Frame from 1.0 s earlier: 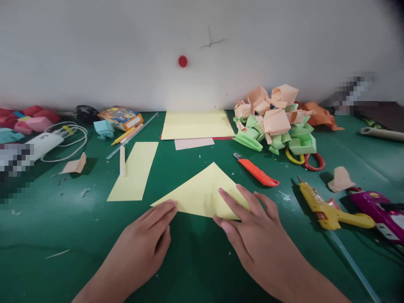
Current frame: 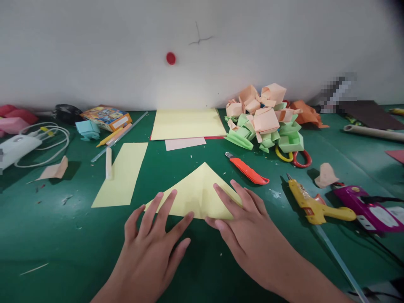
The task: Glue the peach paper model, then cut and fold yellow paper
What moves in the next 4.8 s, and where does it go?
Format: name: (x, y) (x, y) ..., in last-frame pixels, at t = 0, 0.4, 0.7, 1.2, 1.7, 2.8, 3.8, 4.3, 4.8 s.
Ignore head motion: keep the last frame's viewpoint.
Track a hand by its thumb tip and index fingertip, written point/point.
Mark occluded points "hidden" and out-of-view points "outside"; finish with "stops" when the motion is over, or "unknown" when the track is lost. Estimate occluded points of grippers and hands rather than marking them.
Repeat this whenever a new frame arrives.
creased yellow square paper: (204, 195) (203, 194) (204, 194) (203, 196) (203, 195) (206, 194) (205, 193) (193, 191) (195, 182)
left hand: (180, 235)/(192, 215) (143, 221)/(156, 213) (135, 221)/(149, 209) (137, 222)/(150, 209) (169, 226)/(175, 208) (179, 222)/(186, 203) (135, 214)/(152, 202) (146, 222)/(149, 227) (195, 215)/(210, 203)
right hand: (219, 222)/(206, 224) (220, 223)/(205, 222) (220, 221)/(204, 218) (239, 223)/(221, 218) (241, 221)/(226, 222) (241, 221)/(227, 221) (241, 221)/(225, 214) (233, 213)/(222, 204) (238, 210)/(224, 199)

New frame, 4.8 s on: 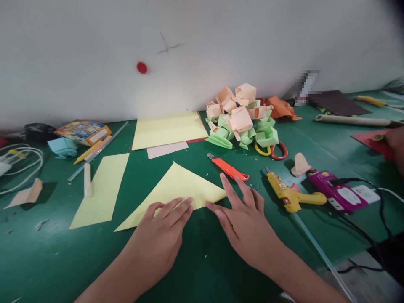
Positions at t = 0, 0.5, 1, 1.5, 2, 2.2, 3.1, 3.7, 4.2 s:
left hand: (178, 224)/(195, 210) (173, 227)/(196, 209) (175, 226)/(195, 209) (219, 219)/(222, 203) (194, 217)/(207, 208) (185, 220)/(201, 211) (99, 252)/(121, 233) (97, 251)/(114, 237) (89, 251)/(102, 238)
right hand: (220, 213)/(207, 204) (236, 208)/(221, 202) stops

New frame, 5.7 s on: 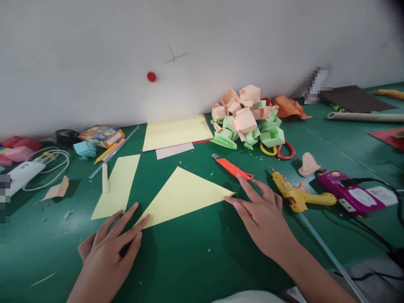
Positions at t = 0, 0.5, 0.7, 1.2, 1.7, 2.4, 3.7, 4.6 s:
creased yellow square paper: (182, 195) (182, 195) (181, 195) (180, 202) (180, 205) (182, 233) (191, 182) (187, 186)
left hand: (137, 233)/(148, 215) (134, 231)/(148, 217) (135, 233)/(147, 217) (135, 236)/(138, 212) (133, 236)/(137, 213) (132, 249)/(145, 241) (133, 206)/(137, 184) (160, 184)/(158, 180)
right hand: (239, 202)/(226, 200) (251, 195)/(238, 196) (248, 197)/(236, 196) (243, 203)/(242, 204) (249, 208)/(244, 211) (250, 211)/(241, 211) (240, 201)/(238, 200) (217, 171)/(214, 169)

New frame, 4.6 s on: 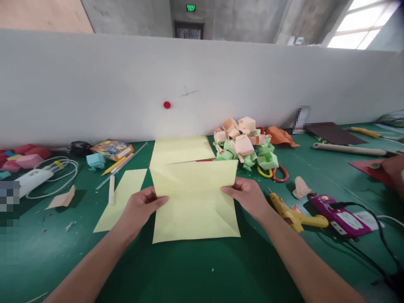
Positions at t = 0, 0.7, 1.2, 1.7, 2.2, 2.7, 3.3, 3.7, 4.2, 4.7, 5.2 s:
creased yellow square paper: (195, 200) (194, 212) (196, 205) (195, 197) (196, 196) (196, 197) (196, 197) (197, 198) (197, 198) (196, 196) (196, 194)
left hand: (171, 197)/(167, 193) (174, 223)/(185, 213) (182, 224)/(195, 213) (177, 215)/(185, 205) (176, 213)/(184, 202) (174, 211)/(184, 206) (170, 209)/(179, 209) stops
right hand: (222, 188)/(220, 186) (231, 196)/(212, 198) (215, 219)/(202, 208) (224, 205)/(208, 202) (227, 201)/(210, 198) (229, 202)/(211, 198) (230, 204)/(212, 199) (230, 203)/(211, 199) (229, 202)/(212, 199) (229, 197)/(216, 192) (229, 195)/(218, 190)

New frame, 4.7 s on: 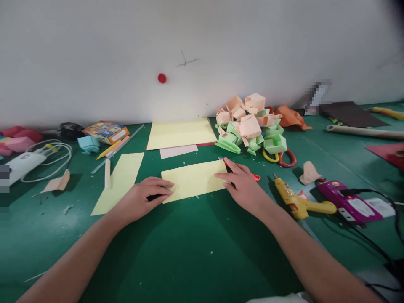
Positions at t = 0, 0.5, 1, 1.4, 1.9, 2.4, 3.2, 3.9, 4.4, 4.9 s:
right hand: (229, 182)/(215, 177) (229, 180)/(218, 175) (228, 180)/(217, 178) (228, 181)/(217, 178) (227, 180)/(217, 177) (227, 180)/(217, 177) (234, 180)/(217, 178) (230, 182)/(214, 177) (212, 189)/(203, 185) (213, 188)/(204, 183)

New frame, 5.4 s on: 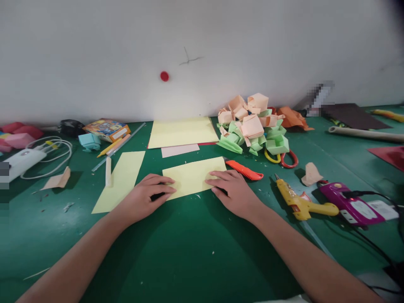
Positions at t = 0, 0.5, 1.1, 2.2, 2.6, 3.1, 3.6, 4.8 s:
creased yellow square paper: (194, 178) (194, 177) (193, 178) (197, 178) (196, 179) (195, 179) (195, 180) (202, 206)
left hand: (169, 193)/(175, 193) (173, 187)/(176, 177) (171, 191)/(175, 177) (170, 193)/(174, 175) (170, 195)/(174, 176) (171, 195)/(174, 175) (170, 194)/(173, 175) (173, 196)/(181, 189)
right hand: (215, 188)/(206, 183) (212, 190)/(205, 184) (209, 190)/(206, 187) (185, 173)/(176, 170) (182, 176)/(169, 169) (191, 171)/(180, 166) (198, 168)/(188, 165) (213, 198)/(195, 186)

